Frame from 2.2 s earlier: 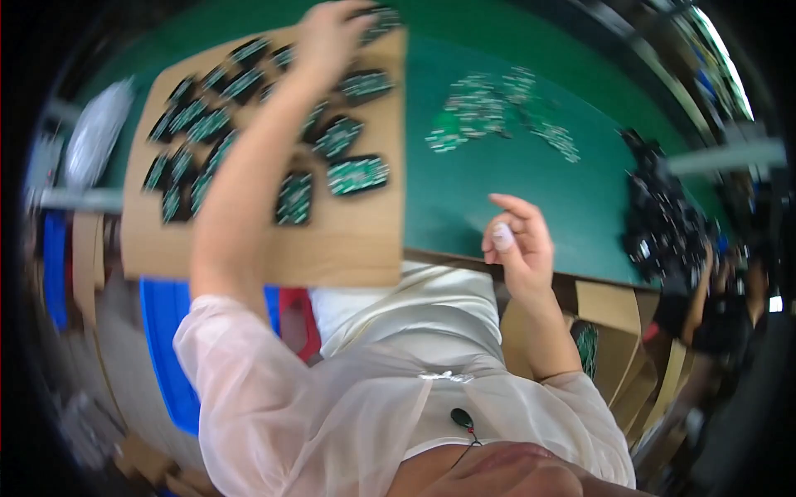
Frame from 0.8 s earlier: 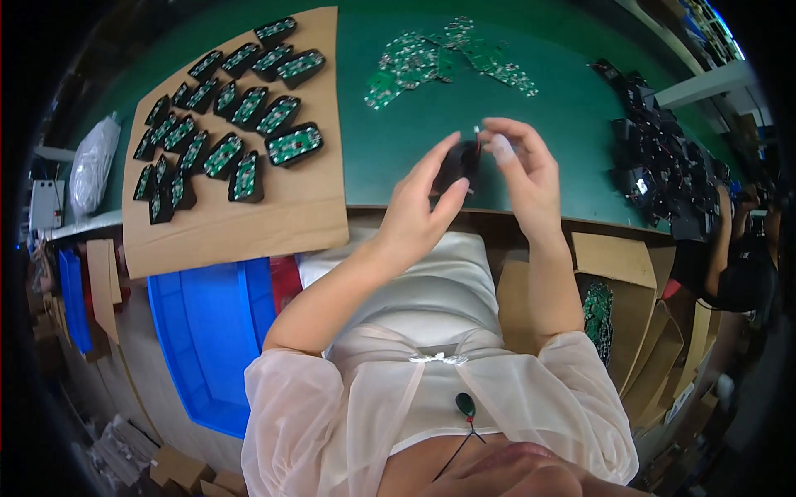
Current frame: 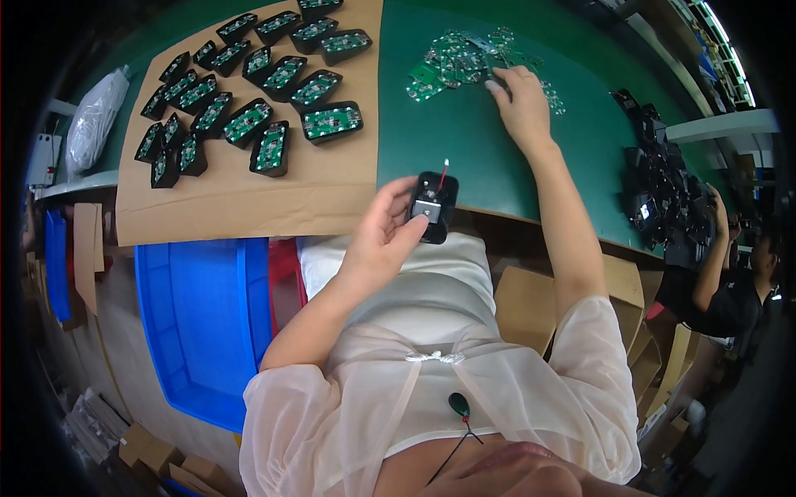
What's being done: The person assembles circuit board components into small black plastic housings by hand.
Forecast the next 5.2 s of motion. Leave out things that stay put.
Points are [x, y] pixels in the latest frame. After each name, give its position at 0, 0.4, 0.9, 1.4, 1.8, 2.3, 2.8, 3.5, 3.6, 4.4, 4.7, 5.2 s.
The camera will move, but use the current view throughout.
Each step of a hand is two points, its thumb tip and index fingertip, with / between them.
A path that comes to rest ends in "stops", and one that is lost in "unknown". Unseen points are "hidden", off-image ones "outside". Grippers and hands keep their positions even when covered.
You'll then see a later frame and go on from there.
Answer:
black plastic housing: [433, 206] [456, 235] [445, 246] [432, 236] [434, 237] [447, 236] [444, 254] [425, 243] [419, 249] stops
green circuit board: [500, 77] [481, 201] [440, 200] [484, 205] [483, 207] [459, 221] [464, 244] [451, 234] stops
left hand: [420, 214]/[419, 175] [444, 230]/[459, 204] [436, 241]/[447, 212] [431, 232]/[436, 204] [430, 230]/[434, 204] [442, 230]/[439, 204] [455, 245]/[457, 220] [446, 243]/[452, 232] [443, 242]/[444, 233] [438, 250]/[434, 213] stops
right hand: [492, 81]/[498, 70] [495, 184]/[472, 183] [471, 209]/[465, 197] [507, 211]/[503, 188] [504, 216]/[491, 206] [486, 229]/[489, 215] [471, 231]/[473, 217] [467, 247]/[468, 238] [464, 242]/[466, 234] [468, 252]/[466, 245] stops

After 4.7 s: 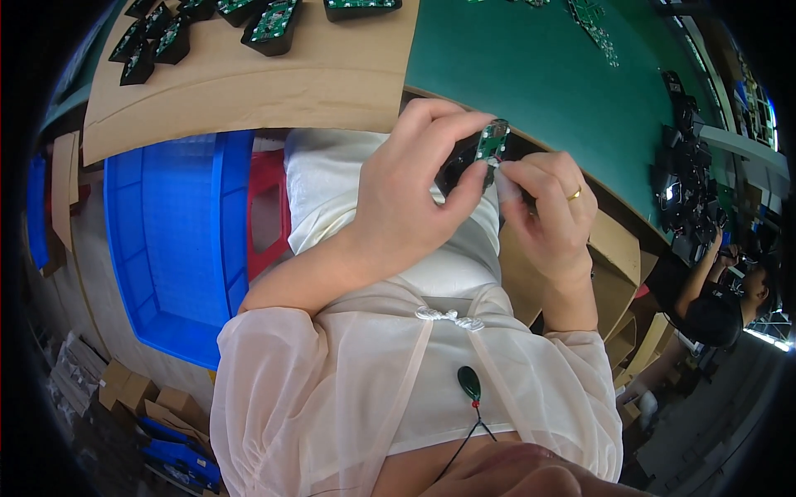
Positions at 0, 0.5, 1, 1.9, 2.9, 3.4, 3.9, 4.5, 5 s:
black plastic housing: [464, 162] [466, 162] [467, 163] [453, 151] [474, 155] [472, 138] [123, 45] [109, 62] [109, 62]
green circuit board: [490, 152] [490, 150] [489, 157] [478, 159] [482, 149] [485, 137] [121, 42] [106, 59] [106, 59]
black plastic housing: hidden hidden hidden hidden hidden hidden hidden [670, 86] [626, 49]
left hand: [476, 167]/[486, 120] [470, 165]/[488, 119] [474, 167]/[486, 125] [450, 149]/[451, 106] [473, 170]/[464, 129] [456, 149]/[459, 100] [115, 49]/[107, 51] [81, 79]/[78, 83] [467, 91]/[483, 44]
right hand: [505, 181]/[513, 167] [504, 183]/[508, 166] [518, 176]/[499, 136] [507, 174]/[523, 149] [489, 170]/[489, 157] [467, 159]/[496, 95] [501, 110]/[504, 76] [679, 107]/[687, 92] [635, 57]/[638, 59]

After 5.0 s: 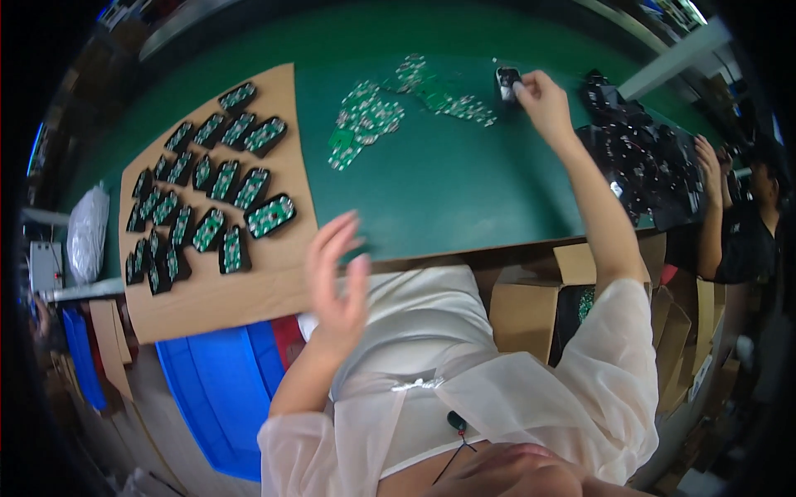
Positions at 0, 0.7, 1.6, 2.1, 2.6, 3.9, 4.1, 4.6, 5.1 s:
black plastic housing: [507, 84] [386, 257] [383, 255] [382, 254] [383, 262] [369, 302] [371, 301] [374, 300] [368, 304]
green circuit board: hidden hidden [444, 124] [418, 195] [400, 239] [389, 289] [394, 297] [390, 290] [380, 291]
green circuit board: hidden hidden hidden [401, 171] [420, 175] stops
left hand: [361, 257]/[352, 218] [368, 255]/[380, 231] [373, 259]/[371, 228] [374, 260]/[369, 230] [378, 265]/[375, 235] [381, 291]/[380, 283] [387, 294]/[386, 285] [384, 295]/[375, 273] [379, 296]/[364, 272]
right hand: [518, 86]/[523, 84] [399, 276]/[389, 261] [455, 130]/[451, 121] [434, 190]/[426, 162] [421, 239]/[418, 213] [412, 287]/[404, 284] [402, 295]/[404, 284] [414, 295]/[405, 292] [417, 297]/[400, 291]

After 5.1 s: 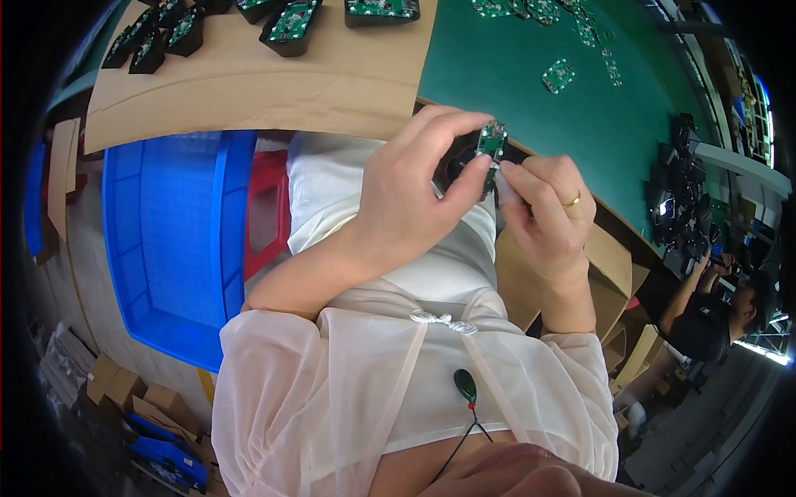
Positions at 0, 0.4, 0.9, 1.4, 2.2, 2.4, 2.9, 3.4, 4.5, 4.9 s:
black plastic housing: [463, 163] [463, 162] [464, 162] [479, 165] [467, 165] [456, 165] [467, 176] [468, 165] [475, 169] [470, 164]
green circuit board: [490, 155] [490, 153] [492, 146] [503, 151] [488, 154] [482, 158] [492, 163] [491, 157] [486, 169] [475, 160]
left hand: [483, 160]/[484, 123] [485, 158]/[485, 119] [480, 155]/[485, 114] [492, 160]/[501, 125] [471, 160]/[489, 127] [465, 156]/[479, 120] [474, 167]/[490, 133] [465, 159]/[469, 116] [470, 176]/[468, 136] [469, 173]/[459, 129]
right hand: [507, 186]/[512, 168] [506, 188]/[511, 167] [490, 186]/[503, 155] [504, 166]/[506, 139] [489, 158]/[495, 131] [498, 175]/[494, 136] [496, 169]/[502, 149] [502, 165]/[507, 140] [490, 184]/[497, 170] [485, 182]/[482, 164]

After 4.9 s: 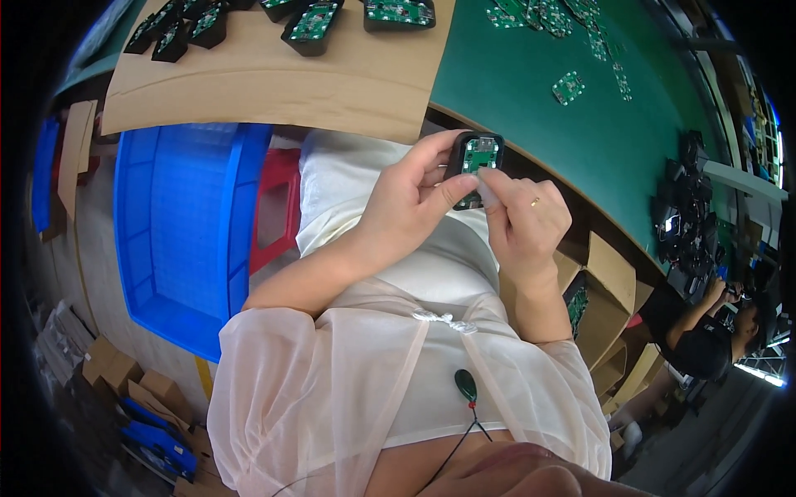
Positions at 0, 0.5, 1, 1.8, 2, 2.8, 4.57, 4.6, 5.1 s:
black plastic housing: [475, 168] [459, 149] [206, 50] [140, 69] stops
green circuit board: [480, 164] [461, 143] [209, 48] [136, 66] stops
green circuit board: [567, 88] [567, 88] [567, 88] [567, 88] [567, 88] [567, 88] [567, 119] [567, 119] [525, 156]
black plastic housing: hidden hidden hidden [687, 144] [682, 135] [496, 139] [483, 134] [483, 134] [489, 137]
left hand: [475, 178]/[468, 135] [455, 149]/[454, 113] [197, 46]/[193, 47] [107, 84]/[97, 96] [159, 63]/[157, 46] [491, 135]/[504, 117] [479, 141]/[480, 115] [480, 141]/[480, 115] [488, 148]/[485, 117]
right hand: [491, 188]/[488, 169] [466, 169]/[498, 115] [471, 124]/[472, 86] [681, 148]/[683, 151] [675, 134]/[676, 133] [531, 152]/[540, 143] [577, 127]/[586, 114] [576, 128]/[585, 115] [538, 174]/[543, 150]

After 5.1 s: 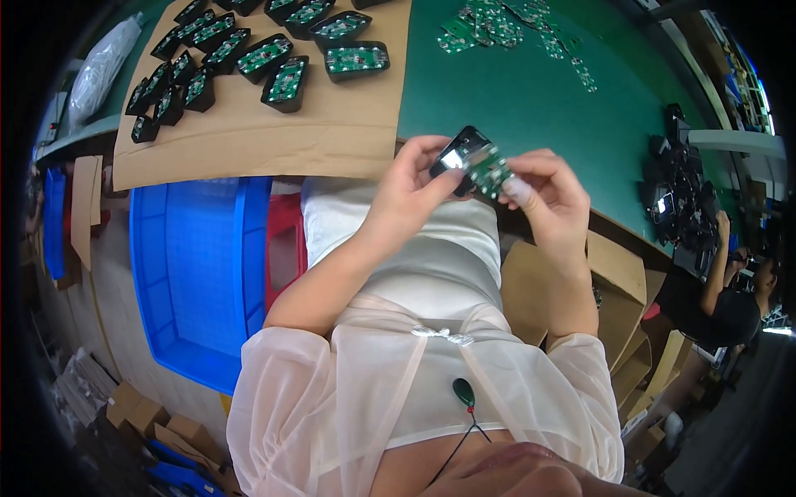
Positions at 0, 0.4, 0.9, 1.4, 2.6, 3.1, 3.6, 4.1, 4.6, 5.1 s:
green circuit board: [489, 171] [479, 162] [500, 150] [490, 154] [463, 183] [468, 184] [466, 197] [462, 183] stops
black plastic housing: [460, 159] [460, 164] [457, 166] [453, 168] [447, 175] [444, 180] [443, 189] [444, 185] stops
left hand: [460, 170]/[455, 141] [460, 171]/[457, 142] [457, 175]/[453, 145] [452, 176]/[448, 145] [453, 178]/[463, 151] [463, 189]/[464, 178] [457, 191]/[460, 157] [449, 193]/[453, 154] [449, 193]/[453, 155] [453, 190]/[444, 155]
right hand: [509, 185]/[509, 161] [500, 180]/[512, 146] [515, 164]/[527, 136] [507, 169]/[515, 141] [486, 185]/[489, 176] [480, 195]/[485, 184] [483, 206]/[490, 200] unknown

